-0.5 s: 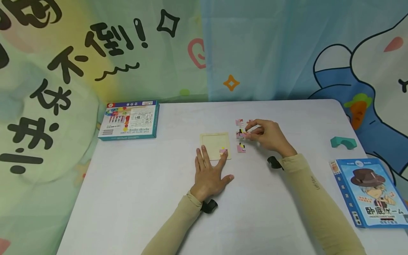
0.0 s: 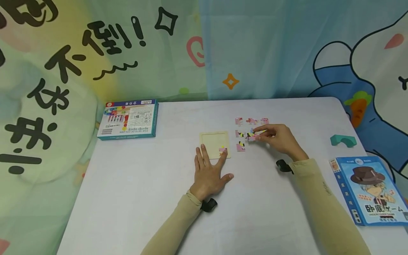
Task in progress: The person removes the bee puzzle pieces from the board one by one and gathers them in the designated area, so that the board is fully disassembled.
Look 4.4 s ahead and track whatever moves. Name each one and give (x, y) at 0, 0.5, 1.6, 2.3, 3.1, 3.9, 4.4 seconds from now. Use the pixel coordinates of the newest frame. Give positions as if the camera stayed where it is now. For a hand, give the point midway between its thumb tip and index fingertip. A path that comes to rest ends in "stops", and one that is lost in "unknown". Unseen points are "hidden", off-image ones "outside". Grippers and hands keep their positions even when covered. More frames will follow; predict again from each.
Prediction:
pink bee puzzle piece with black markings: (253, 136) (258, 146) (256, 148) (255, 147) hidden hidden hidden
right hand: (259, 134) (265, 143) (264, 148) (260, 145) (227, 144) (225, 151) (226, 150)

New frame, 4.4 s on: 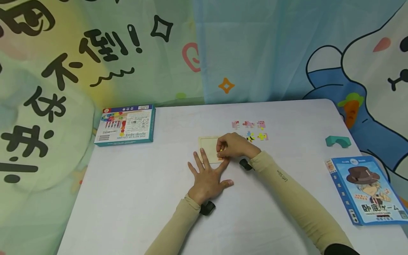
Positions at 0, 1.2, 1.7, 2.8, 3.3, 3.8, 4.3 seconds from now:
pink and yellow corner puzzle piece: (221, 157) (226, 147) (245, 146) (267, 149) (266, 149) (265, 148) hidden
right hand: (223, 153) (230, 142) (248, 138) (271, 145) (270, 145) (271, 148) unknown

